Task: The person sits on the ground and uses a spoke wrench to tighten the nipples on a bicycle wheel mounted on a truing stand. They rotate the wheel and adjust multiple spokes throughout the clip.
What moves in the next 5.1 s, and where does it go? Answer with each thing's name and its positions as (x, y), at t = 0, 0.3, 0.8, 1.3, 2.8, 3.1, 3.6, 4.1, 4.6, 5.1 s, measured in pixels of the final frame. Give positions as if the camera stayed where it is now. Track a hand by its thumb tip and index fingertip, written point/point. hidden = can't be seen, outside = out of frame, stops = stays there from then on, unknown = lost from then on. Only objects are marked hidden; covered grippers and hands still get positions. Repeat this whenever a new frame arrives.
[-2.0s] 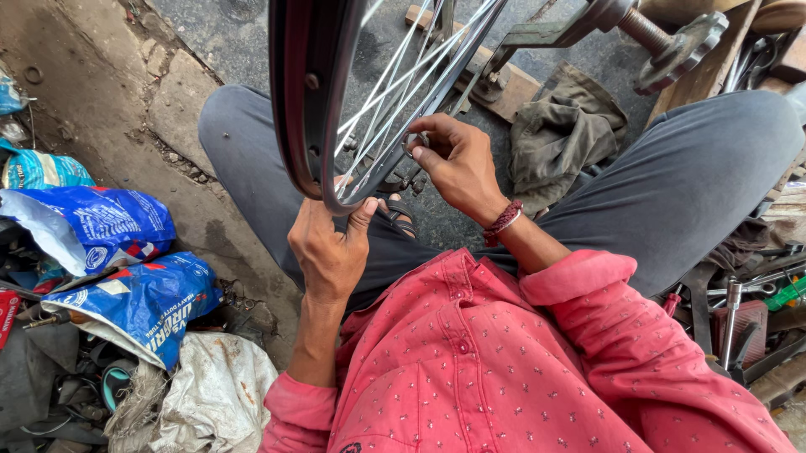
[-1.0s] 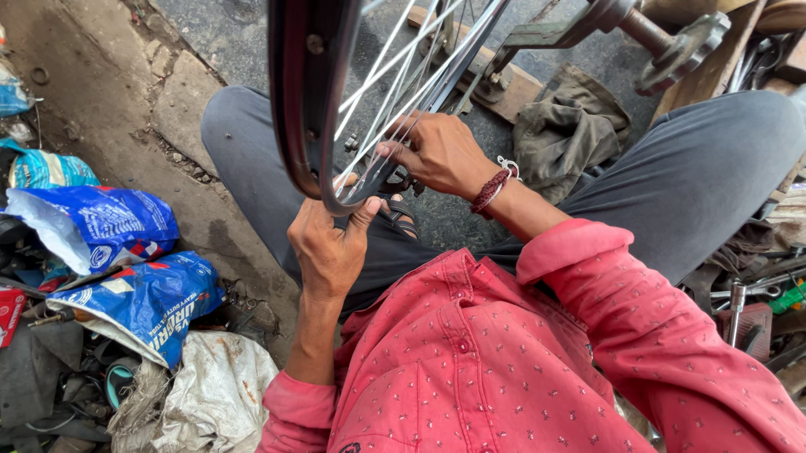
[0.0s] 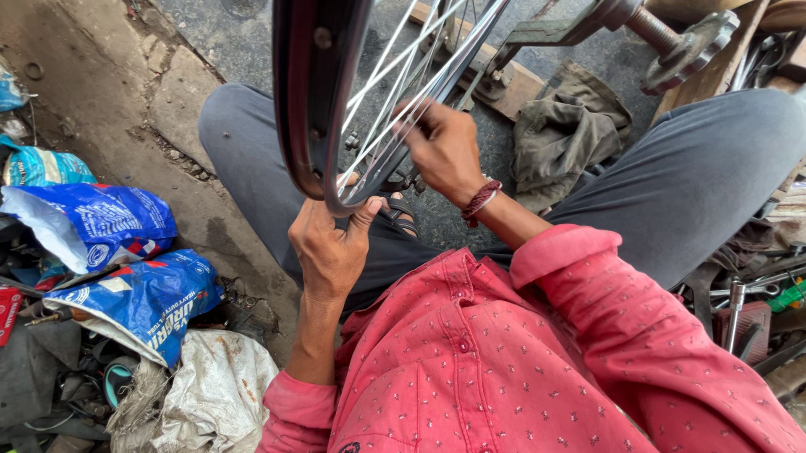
black-rimmed spoked bicycle wheel: (368, 88) (364, 90) (363, 90) (362, 92) (369, 91) (381, 87) (384, 90) (380, 92) (359, 87) (351, 89)
small round metal spoke wrench: (405, 131) (416, 137) (395, 152) (397, 151) (403, 149) (403, 157) (400, 158) (412, 147) (442, 154) (438, 149)
left hand: (380, 199)/(352, 180) (383, 195)/(360, 177) (381, 196)/(360, 181) (381, 196)/(360, 181) (382, 197)/(360, 180) (383, 196)/(361, 180) (384, 200)/(364, 185) (383, 198)/(362, 181) (370, 213)/(329, 187) (359, 207)/(331, 191)
right hand: (401, 128)/(400, 116) (417, 138)/(418, 117) (386, 166)/(395, 140) (399, 155)/(391, 133) (401, 155)/(399, 132) (404, 156)/(404, 139) (399, 171)/(391, 141) (415, 153)/(412, 122) (445, 140)/(440, 129) (437, 144)/(433, 128)

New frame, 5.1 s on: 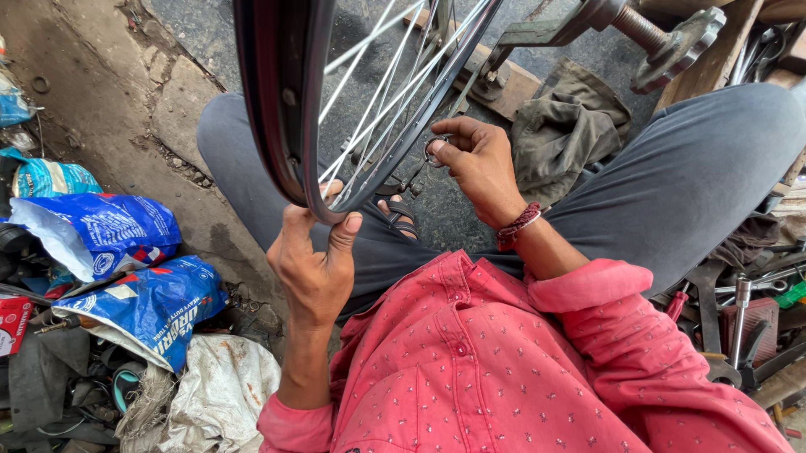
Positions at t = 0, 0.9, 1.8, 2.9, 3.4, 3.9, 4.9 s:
small round metal spoke wrench: (437, 151) (394, 157) (394, 149) (574, 53) (567, 45) (567, 37) (569, 38)
left hand: (357, 211)/(329, 196) (355, 215)/(322, 193) (357, 212)/(325, 194) (346, 221)/(282, 189) (381, 205)/(343, 179) (381, 203)/(350, 184) (378, 202)/(353, 186)
right hand: (436, 146)/(431, 130) (392, 165)/(391, 143) (396, 156)/(380, 121) (619, 68)/(614, 61) (594, 70)/(607, 63) stops

